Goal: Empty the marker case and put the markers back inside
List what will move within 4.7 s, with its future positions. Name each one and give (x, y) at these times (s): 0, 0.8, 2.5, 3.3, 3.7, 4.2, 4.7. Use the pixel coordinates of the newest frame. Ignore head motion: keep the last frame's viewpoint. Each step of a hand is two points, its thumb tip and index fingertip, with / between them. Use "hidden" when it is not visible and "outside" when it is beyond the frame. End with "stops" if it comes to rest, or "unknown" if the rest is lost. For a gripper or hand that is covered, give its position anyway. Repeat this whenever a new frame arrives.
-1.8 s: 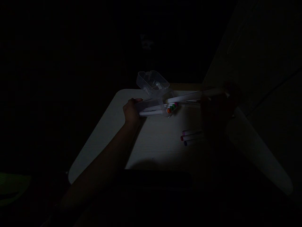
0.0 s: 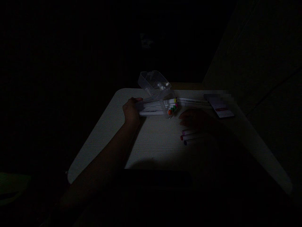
purple-capped white marker: (201, 131) (203, 123) (184, 100) (169, 104) (165, 105) (159, 105) (158, 104)
right hand: (181, 123)/(177, 121) (185, 123)/(184, 124) (193, 101)/(195, 98) (186, 105)/(183, 100) (183, 105)/(178, 102) (180, 109)/(172, 104) (181, 110)/(173, 107)

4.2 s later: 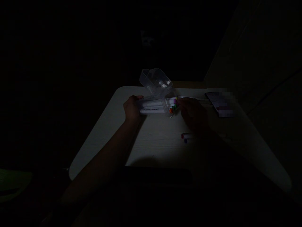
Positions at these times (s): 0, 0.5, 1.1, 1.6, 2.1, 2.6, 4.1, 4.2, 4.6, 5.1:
red-capped white marker: (201, 134) (201, 134) (201, 134) (203, 128) (203, 112) (202, 104) hidden hidden (170, 102) (165, 104)
right hand: (181, 107)/(173, 102) (182, 108)/(174, 104) (181, 138)/(175, 125) (186, 130)/(183, 129) (187, 108)/(182, 108) (199, 94)/(196, 90) unknown

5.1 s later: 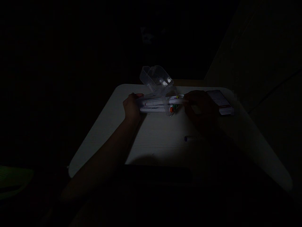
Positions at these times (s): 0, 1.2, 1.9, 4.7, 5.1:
red-capped white marker: (166, 102) (158, 103) (158, 103) hidden hidden
indigo-capped white marker: (203, 137) (203, 137) (199, 123) hidden (174, 102)
right hand: (185, 103)/(180, 100) (179, 131)/(177, 124) (186, 124)/(181, 123) unknown

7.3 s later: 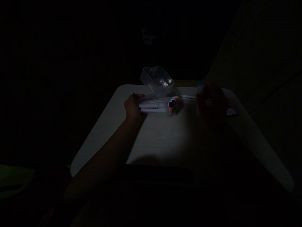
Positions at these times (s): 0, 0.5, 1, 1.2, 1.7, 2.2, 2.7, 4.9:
light-blue-capped white marker: (200, 96) (205, 93) (213, 88) (200, 90) (173, 95) (162, 97) (162, 97) hidden
gray-capped white marker: (193, 99) (193, 99) (193, 99) (193, 99) (193, 99) (193, 99) (193, 99) (199, 91)

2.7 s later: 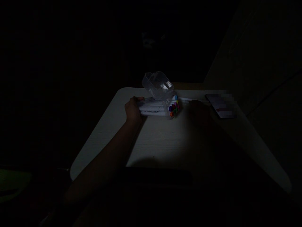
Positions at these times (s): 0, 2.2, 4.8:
gray-capped white marker: (194, 102) (198, 96) (158, 103)
right hand: (191, 109)/(187, 102) (202, 97)/(214, 90) (190, 107)/(190, 99)

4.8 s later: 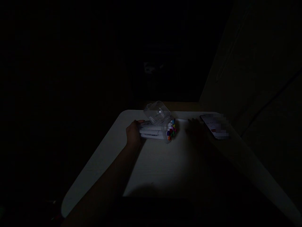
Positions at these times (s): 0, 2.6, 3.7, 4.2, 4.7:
black-capped white marker: (191, 121) (187, 124) (167, 127) (168, 127) (164, 128)
right hand: (188, 128)/(187, 120) (194, 124)/(197, 122) (185, 130)/(182, 128) stops

